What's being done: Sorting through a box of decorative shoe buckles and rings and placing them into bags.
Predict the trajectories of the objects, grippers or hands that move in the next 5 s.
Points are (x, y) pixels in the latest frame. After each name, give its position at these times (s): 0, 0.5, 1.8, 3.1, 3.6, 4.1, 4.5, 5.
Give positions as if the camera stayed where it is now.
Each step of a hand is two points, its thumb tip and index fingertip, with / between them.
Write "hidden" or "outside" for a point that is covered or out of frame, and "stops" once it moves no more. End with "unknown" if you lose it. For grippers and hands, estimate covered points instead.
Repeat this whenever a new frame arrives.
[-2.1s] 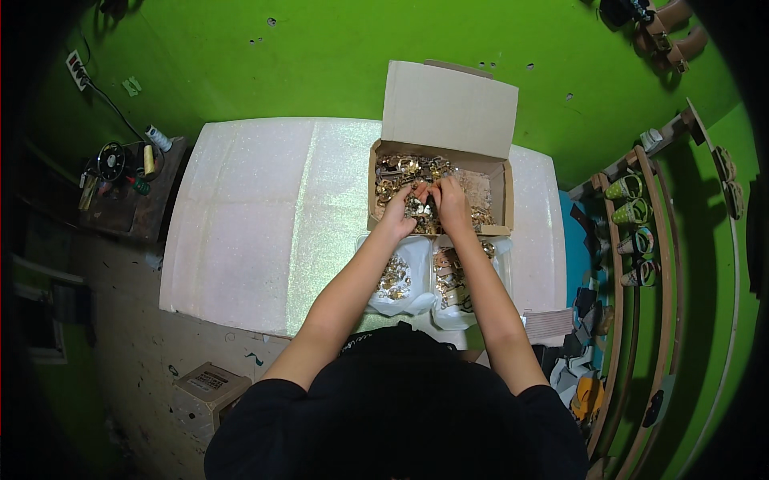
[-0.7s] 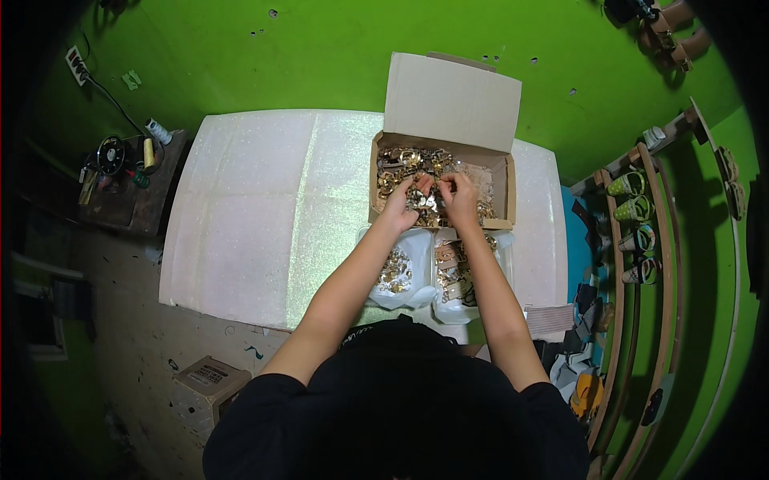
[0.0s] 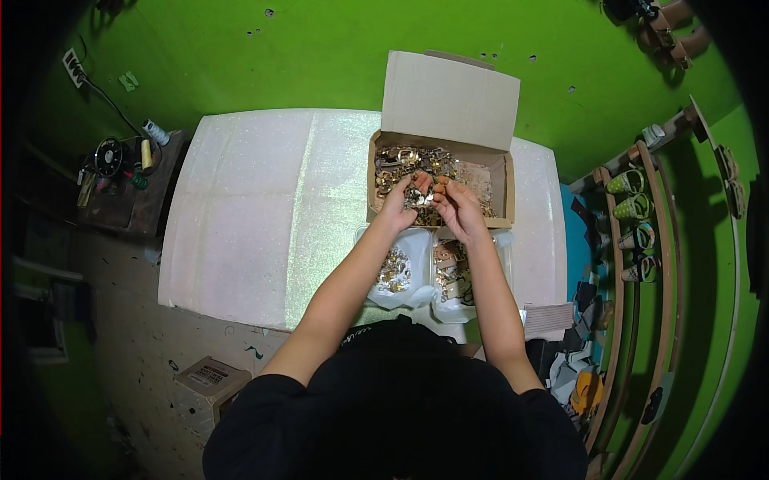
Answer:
right hand: (452, 181)/(440, 178) (457, 191)/(449, 190) (454, 186)/(452, 187) (421, 180)/(420, 171) (423, 183)/(425, 178) (424, 181)/(427, 175) (430, 183)/(435, 178) (432, 182)/(437, 178)

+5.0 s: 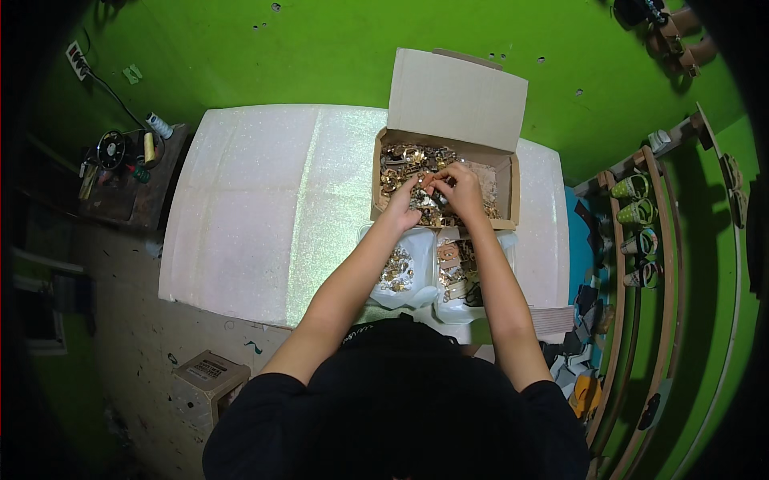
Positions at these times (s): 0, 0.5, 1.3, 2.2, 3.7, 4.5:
right hand: (437, 182)/(442, 178) (442, 181)/(441, 175) (449, 180)/(450, 176) (428, 181)/(427, 173) (430, 181)/(433, 174) (438, 170)/(435, 171)

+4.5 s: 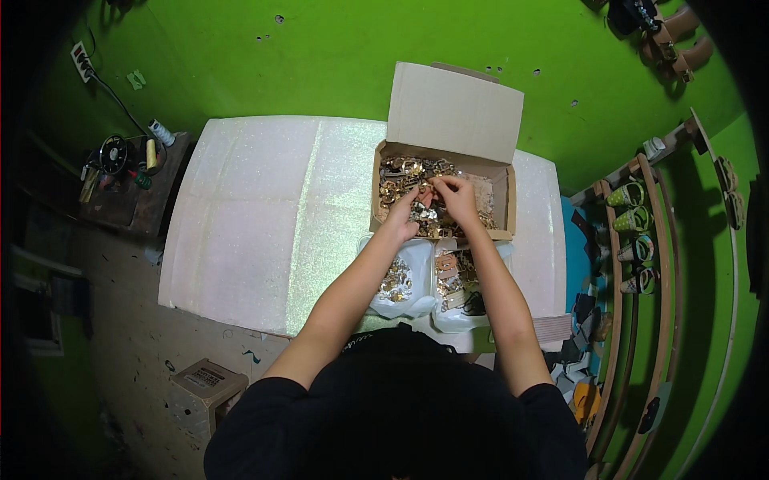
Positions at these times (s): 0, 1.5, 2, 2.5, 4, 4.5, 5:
right hand: (435, 182)/(432, 183) (431, 196)/(431, 189) (430, 199)/(433, 193) (431, 199)/(428, 190) (427, 201)/(429, 196) (431, 195)/(433, 193) (432, 230)/(431, 229)

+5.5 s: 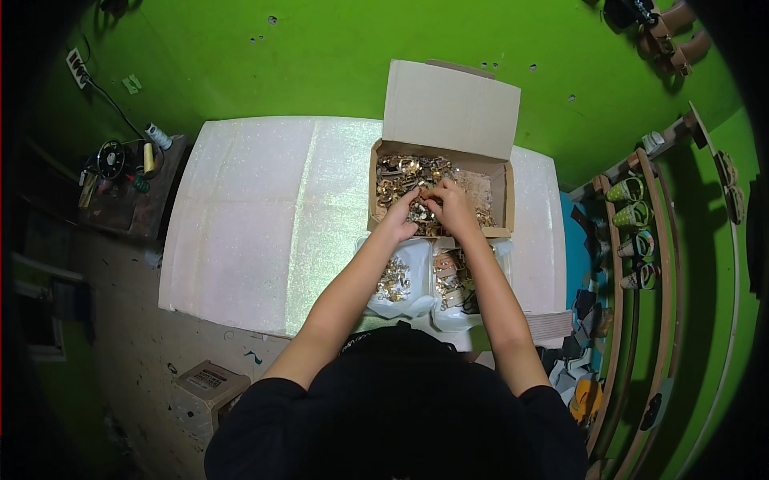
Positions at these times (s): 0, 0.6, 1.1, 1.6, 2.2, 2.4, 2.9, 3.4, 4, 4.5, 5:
right hand: (431, 201)/(429, 194) (435, 195)/(437, 194) (445, 201)/(449, 199) (445, 208)/(450, 193) (429, 192)/(432, 190) (423, 190)/(431, 190) (425, 187)/(429, 186) (442, 185)/(442, 180) (440, 206)/(442, 204) (430, 210)/(433, 203) (430, 192)/(433, 190)

